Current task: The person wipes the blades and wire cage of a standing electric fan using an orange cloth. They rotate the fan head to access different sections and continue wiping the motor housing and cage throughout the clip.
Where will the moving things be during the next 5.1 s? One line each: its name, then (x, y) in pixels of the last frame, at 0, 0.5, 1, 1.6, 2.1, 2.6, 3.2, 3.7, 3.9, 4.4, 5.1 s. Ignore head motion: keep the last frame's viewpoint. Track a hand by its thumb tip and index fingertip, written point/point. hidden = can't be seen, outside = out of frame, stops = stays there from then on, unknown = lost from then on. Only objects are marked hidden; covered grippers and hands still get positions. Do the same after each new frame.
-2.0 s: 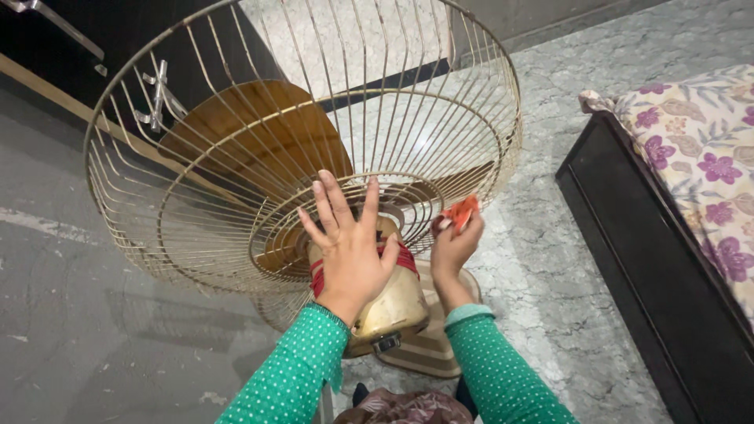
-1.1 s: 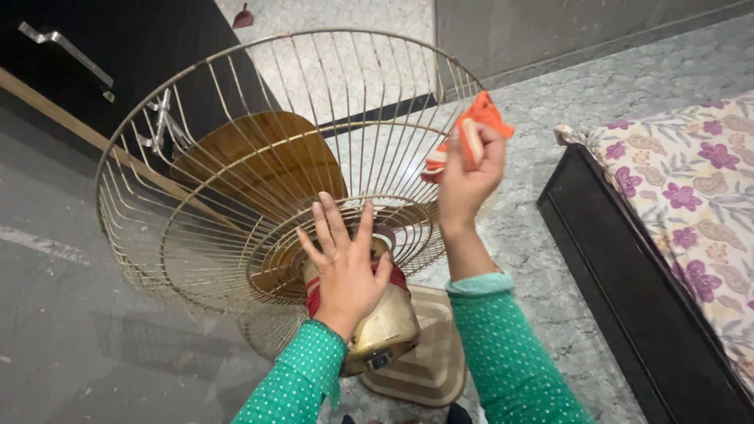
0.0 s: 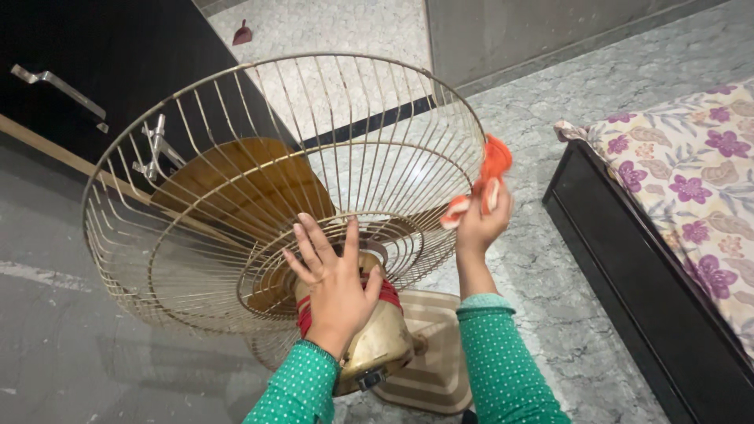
orange cloth: (488, 177) (480, 226) (461, 104) (481, 209) (387, 63) (212, 155) (174, 169) (152, 268) (79, 162) (124, 200) (69, 201)
standing fan with wire cage: (316, 245) (315, 247) (312, 246) (311, 259) (309, 265) (242, 302) (205, 310) (218, 314) (216, 313) (221, 313) (218, 299)
left hand: (378, 266)/(352, 218) (378, 268)/(352, 218) (379, 272)/(354, 219) (378, 273)/(354, 217) (385, 277)/(357, 218) (269, 276)/(259, 258) (127, 200)/(73, 160) (99, 219)/(68, 191) (84, 225)/(69, 203) (87, 227)/(73, 213) (87, 217)/(78, 205)
right hand: (477, 191)/(496, 177) (482, 216)/(488, 209) (425, 143)/(430, 116) (493, 201)/(511, 191) (394, 87)/(395, 32) (236, 203)/(186, 155) (186, 175)/(134, 124) (164, 260)/(121, 237) (86, 162)/(26, 112) (150, 216)/(83, 170) (73, 189)/(19, 153)

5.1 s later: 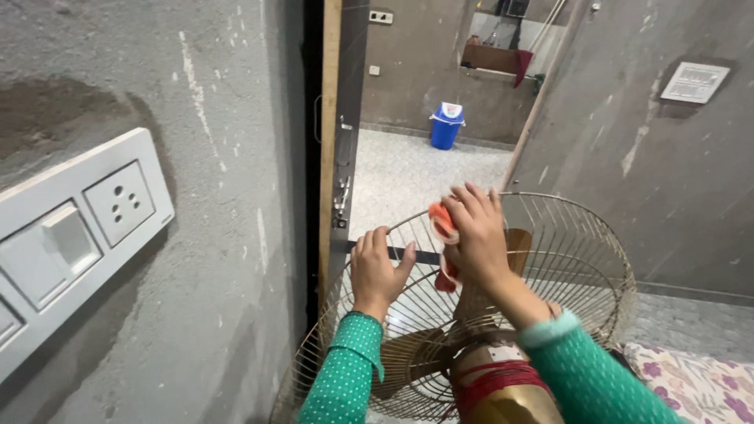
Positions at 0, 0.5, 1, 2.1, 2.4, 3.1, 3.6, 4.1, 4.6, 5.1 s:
orange cloth: (443, 233) (431, 246) (445, 269) (436, 260) (460, 237) (428, 274) (413, 285) (418, 289) (400, 274) (395, 278)
left hand: (413, 244)/(389, 232) (411, 244)/(386, 230) (410, 242)/(386, 228) (401, 242)/(388, 229) (398, 244)/(388, 233) (400, 244)/(388, 231) (399, 244)/(390, 231) (397, 246)/(388, 234) (407, 252)/(389, 234) (396, 249)/(391, 235)
right hand: (446, 228)/(448, 200) (431, 241)/(429, 222) (445, 269)/(439, 246) (432, 263)/(420, 233) (404, 228)/(410, 221) (417, 280)/(420, 254) (399, 238)/(402, 216) (423, 290)/(418, 261) (406, 277)/(403, 238) (390, 252)/(391, 224)

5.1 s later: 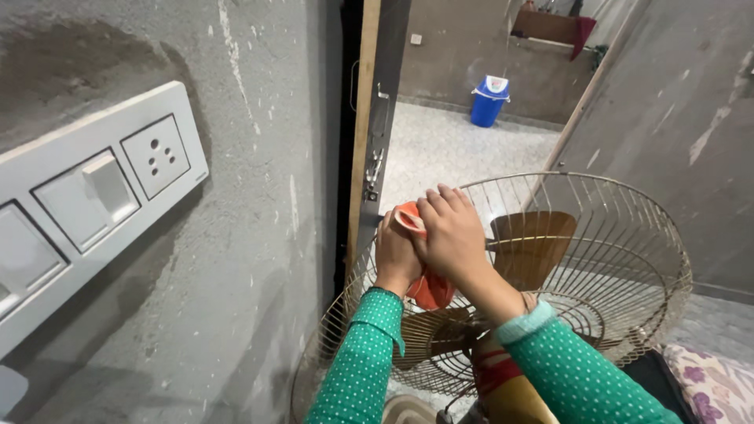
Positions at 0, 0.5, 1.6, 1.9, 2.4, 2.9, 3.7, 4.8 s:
orange cloth: (422, 253) (447, 282) (402, 253) (416, 267) (452, 280) (386, 247) (407, 266) (394, 274)
left hand: (424, 225)/(420, 210) (417, 221)/(416, 207) (390, 232)/(388, 223) (388, 236)/(388, 232) (384, 237)/(387, 232) (377, 230)/(384, 221) (386, 240)/(385, 233) (361, 264)/(366, 270)
right hand: (418, 227)/(422, 198) (449, 289)/(441, 263) (399, 242)/(406, 208) (418, 289)/(412, 242) (445, 306)/(430, 287) (381, 230)/(384, 219) (408, 276)/(405, 236) (387, 286)/(385, 269)

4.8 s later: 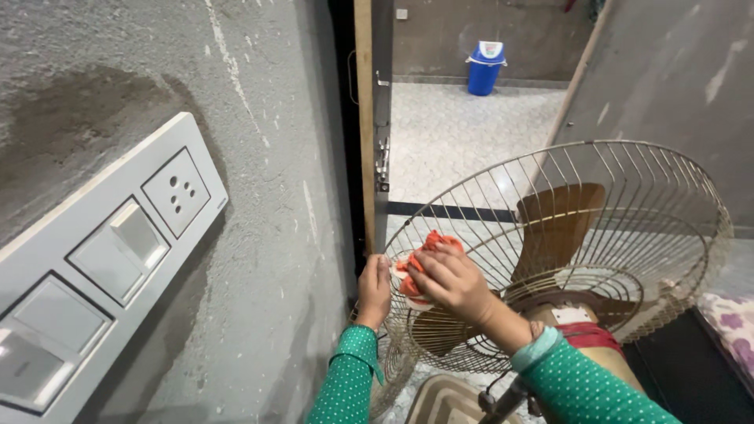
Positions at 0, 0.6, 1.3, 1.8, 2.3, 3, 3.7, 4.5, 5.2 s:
orange cloth: (422, 266) (398, 294) (413, 268) (398, 347) (399, 276) (410, 299) (381, 301) (424, 239) (381, 346)
standing fan with wire cage: (554, 292) (548, 307) (545, 310) (547, 316) (540, 309) (535, 310) (550, 305) stops
left hand: (382, 258)/(387, 264) (362, 268)/(387, 271) (378, 275)/(385, 270) (379, 276)/(386, 271) (373, 276)/(386, 274) (373, 277)/(384, 275) (370, 270)/(394, 273) (371, 271)/(388, 272) (379, 276)/(392, 277)
right hand: (415, 280)/(412, 263) (393, 331)/(385, 312) (420, 284)/(413, 267) (412, 350)/(398, 328) (404, 284)/(398, 269) (402, 301)/(412, 283) (374, 317)/(373, 308) (424, 243)/(427, 229) (386, 361)/(383, 355)

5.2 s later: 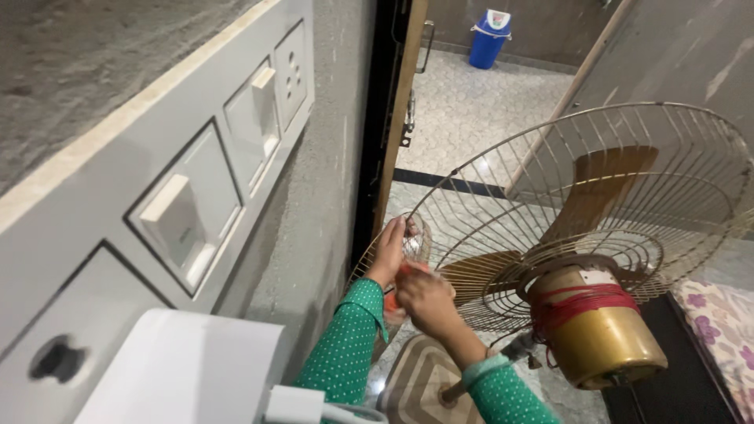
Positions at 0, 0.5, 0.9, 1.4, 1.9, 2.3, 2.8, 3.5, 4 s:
orange cloth: (403, 287) (561, 202) (491, 259) (536, 257) (462, 274) (482, 292) (511, 266) (554, 203) (472, 304)
left hand: (400, 223)/(411, 226) (404, 228)/(408, 224) (406, 233)/(408, 228) stops
right hand: (407, 301)/(404, 296) (570, 225)/(554, 203) (483, 276)/(487, 243) (521, 263)/(548, 246) (459, 303)/(457, 266) (478, 296)/(492, 276) (495, 287)/(504, 257) (541, 208)/(569, 180) (468, 342)/(466, 304)

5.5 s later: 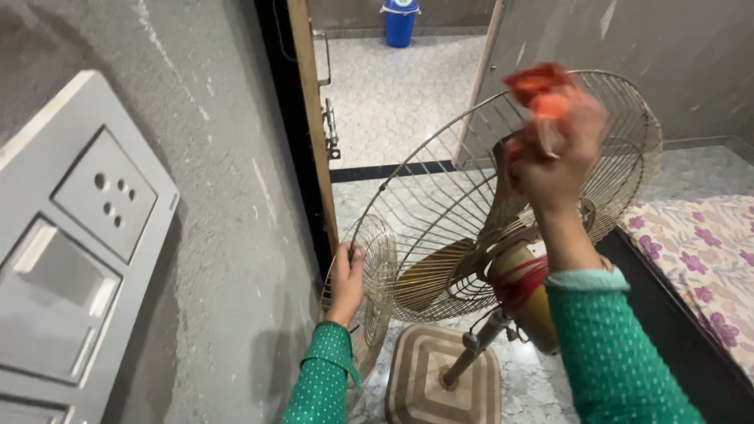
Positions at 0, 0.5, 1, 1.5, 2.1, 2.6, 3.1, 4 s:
orange cloth: (542, 104) (486, 105) (499, 115) (551, 139) (602, 85) (613, 69) (581, 168) (614, 92)
standing fan with wire cage: (507, 236) (519, 231) (545, 222) (552, 218) (568, 220) (554, 220) (550, 216) (552, 206)
left hand: (358, 250)/(357, 248) (354, 251)/(358, 250) (382, 214)/(362, 203) (527, 98)/(496, 78) (542, 98)/(519, 87) (551, 98)/(529, 86) (538, 103)/(526, 84) (523, 88)/(495, 75)
right hand: (518, 120)/(547, 95) (483, 107)/(495, 108) (488, 183)/(497, 129) (557, 146)/(558, 121) (578, 132)/(598, 90) (600, 71)/(598, 76) (575, 178)/(582, 167) (604, 116)/(617, 89)

